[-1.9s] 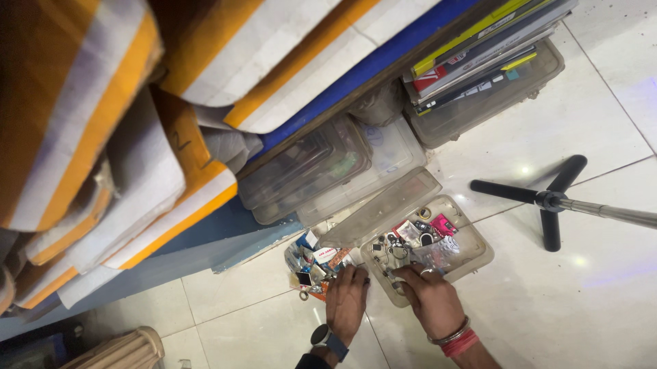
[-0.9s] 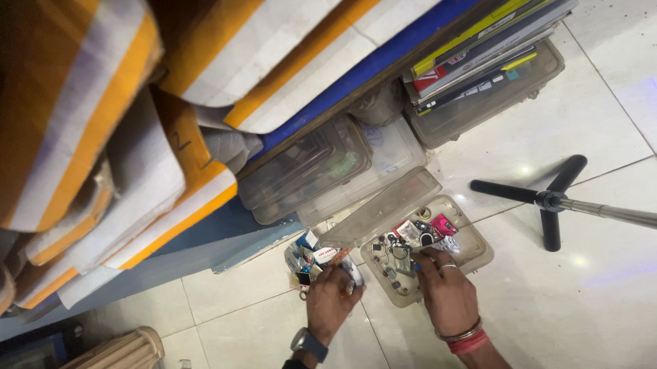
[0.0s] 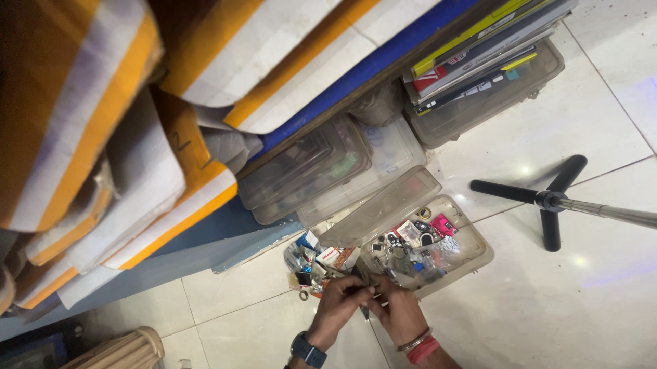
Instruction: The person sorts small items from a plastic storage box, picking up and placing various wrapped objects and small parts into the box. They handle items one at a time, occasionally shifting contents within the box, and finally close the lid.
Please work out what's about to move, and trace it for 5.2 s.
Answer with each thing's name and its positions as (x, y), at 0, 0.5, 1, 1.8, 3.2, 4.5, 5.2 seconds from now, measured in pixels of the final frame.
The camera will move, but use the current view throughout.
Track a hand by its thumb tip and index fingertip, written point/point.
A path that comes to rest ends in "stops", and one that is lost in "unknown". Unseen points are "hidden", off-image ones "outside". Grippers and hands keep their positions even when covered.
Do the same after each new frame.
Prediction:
blue packet with white header: (363, 285) (413, 260) (414, 254) stops
narrow orange-brown packet: (344, 257) (344, 257) (344, 257) (344, 257) (347, 268) (391, 290) (391, 275)
left hand: (371, 289)/(371, 293) (348, 281)/(347, 279) (362, 288)/(357, 284) (337, 267)/(335, 261) (340, 270)/(341, 260) (388, 291)/(382, 272) (355, 272)/(354, 262)
right hand: (368, 300)/(370, 278) (439, 267)/(442, 251) (421, 286)/(421, 268) (407, 287)/(410, 271) (404, 294)/(403, 283) (392, 297)/(391, 266) (400, 289)/(391, 264)

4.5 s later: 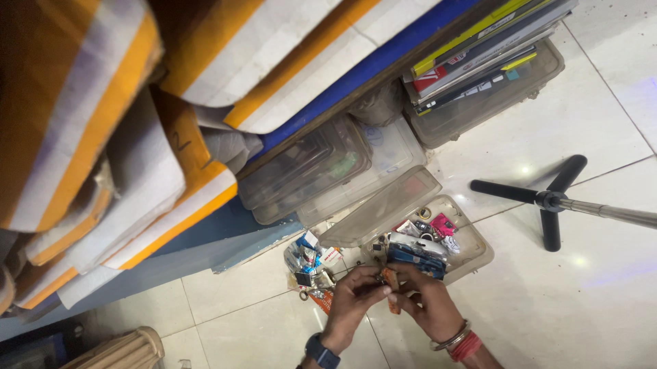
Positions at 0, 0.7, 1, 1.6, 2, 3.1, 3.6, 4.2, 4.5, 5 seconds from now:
small green wrapped part: hidden hidden hidden hidden hidden (386, 303) (390, 304) (395, 288) (381, 264) (366, 304)
narrow orange-brown packet: (391, 289) (391, 275) (392, 274) (391, 274) (392, 274) (398, 275) stops
left hand: (388, 291)/(383, 272) (355, 271)/(354, 262) (359, 266)/(357, 262) (356, 274)/(356, 265) (359, 254)/(355, 249) (379, 302)/(385, 299) (384, 306)/(386, 302) (385, 286)/(389, 283) (379, 274)/(381, 268) (368, 315)/(358, 294)
right hand: (392, 297)/(391, 266) (401, 289)/(391, 264) (400, 293)/(396, 275) (397, 283)/(399, 275) (402, 282)/(404, 274) (396, 303)/(387, 293) (397, 309)/(393, 299) (404, 291)/(392, 279) (390, 259)/(384, 260) (377, 300)/(376, 307)

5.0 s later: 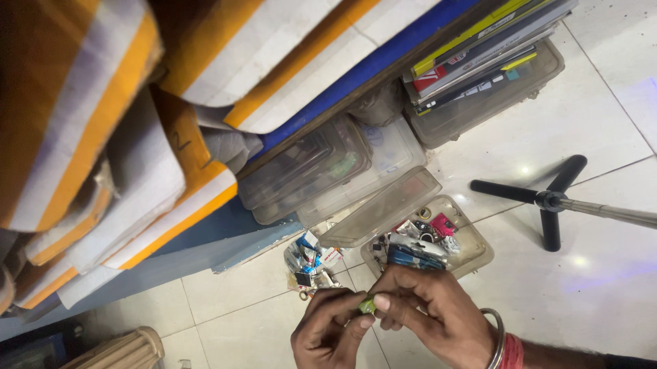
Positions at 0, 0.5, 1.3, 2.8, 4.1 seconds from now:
small green wrapped part: (368, 305) (366, 301) (379, 295) hidden hidden
small packet with red-lettered white card: (331, 257) (331, 257) (331, 257) (331, 257) (336, 277)
left hand: (369, 316)/(360, 295) (366, 307)/(358, 292) (371, 301)/(369, 292) (319, 276)/(321, 266) (330, 274)/(331, 273)
right hand: (379, 302)/(378, 308) (396, 300)/(381, 276) (395, 296)/(380, 287) (454, 246)/(439, 238) (427, 276)/(418, 262)

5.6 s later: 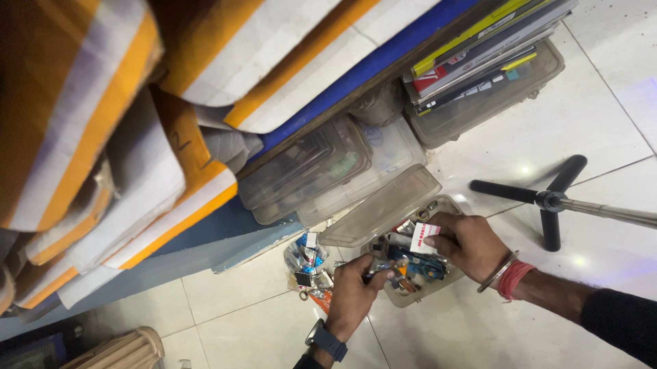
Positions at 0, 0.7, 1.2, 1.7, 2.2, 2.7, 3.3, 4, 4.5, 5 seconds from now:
blue packet with white header: (416, 260) (416, 260) (420, 276) (417, 255) (417, 255) (405, 255) (415, 256) stops
small green wrapped part: hidden hidden hidden hidden hidden hidden hidden (390, 295) (390, 365) (398, 350)
small clear packet with orange part: (385, 269) (390, 262) (401, 264) (412, 267) stops
left hand: (390, 273)/(382, 270) (377, 269)/(372, 258) (396, 280)/(402, 260) (394, 278)/(389, 244) (347, 299)/(346, 283) (390, 272)/(385, 252) (379, 275)/(374, 259) (385, 305)/(377, 287) (387, 367)/(379, 347) (400, 357)/(382, 339)
right hand: (430, 241)/(429, 230) (462, 239)/(435, 223) (476, 287)/(441, 269) (447, 230)/(429, 210) (436, 241)/(422, 226) (412, 250)/(402, 257) (417, 276)/(403, 262) (412, 306)/(390, 292) outside/(401, 359) (432, 367)/(414, 343)

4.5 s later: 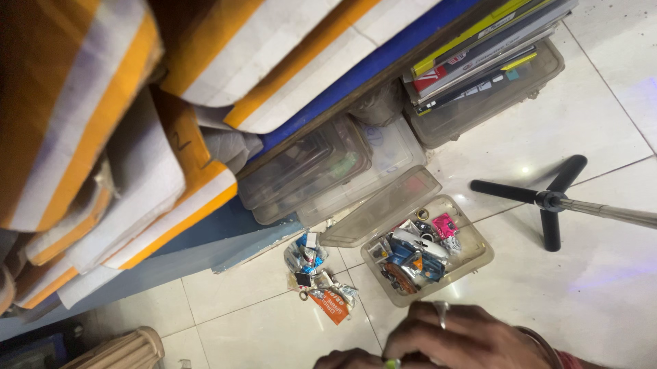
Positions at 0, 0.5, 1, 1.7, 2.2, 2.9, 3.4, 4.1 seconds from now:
small green wrapped part: (392, 363) (400, 349) (410, 335) (405, 329) (411, 346) (457, 253) hidden hidden
left hand: (389, 365)/(381, 345) (401, 356)/(384, 338) (407, 329)/(396, 323) (395, 331)/(391, 314) (409, 348)/(391, 338) (348, 295)/(341, 281) (302, 279)/(301, 268) (305, 273)/(280, 272)
right hand: outside/(403, 357) (434, 365)/(416, 341) (433, 332)/(417, 316) (423, 334)/(412, 314) (423, 343)/(416, 331) (457, 259)/(453, 248) (464, 268)/(451, 259) (467, 266)/(456, 257)

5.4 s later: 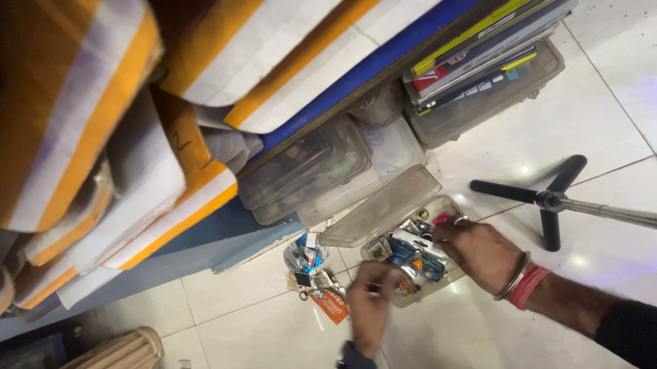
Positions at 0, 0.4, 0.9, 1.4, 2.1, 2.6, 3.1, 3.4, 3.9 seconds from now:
blue packet with white header: (417, 254) (408, 248) stops
clear spare-parts bag with orange label: (331, 299) (334, 299) (339, 296) (338, 294) (325, 305) (374, 299) (365, 301) (383, 296) (388, 278)
left hand: (393, 273)/(390, 271) (317, 283)/(290, 293) (341, 289)/(305, 295) (338, 290)/(306, 294) (317, 304)/(318, 299) (366, 294)/(366, 294) (358, 296)/(361, 290) (374, 295)/(373, 277) (385, 300)/(374, 265)
right hand: (444, 252)/(438, 239) (441, 282)/(417, 258) (419, 287)/(399, 265) (411, 290)/(401, 272) (416, 289)/(398, 270) (398, 275)/(388, 263) (436, 268)/(423, 226) (400, 296)/(409, 289) (407, 281)/(417, 278)

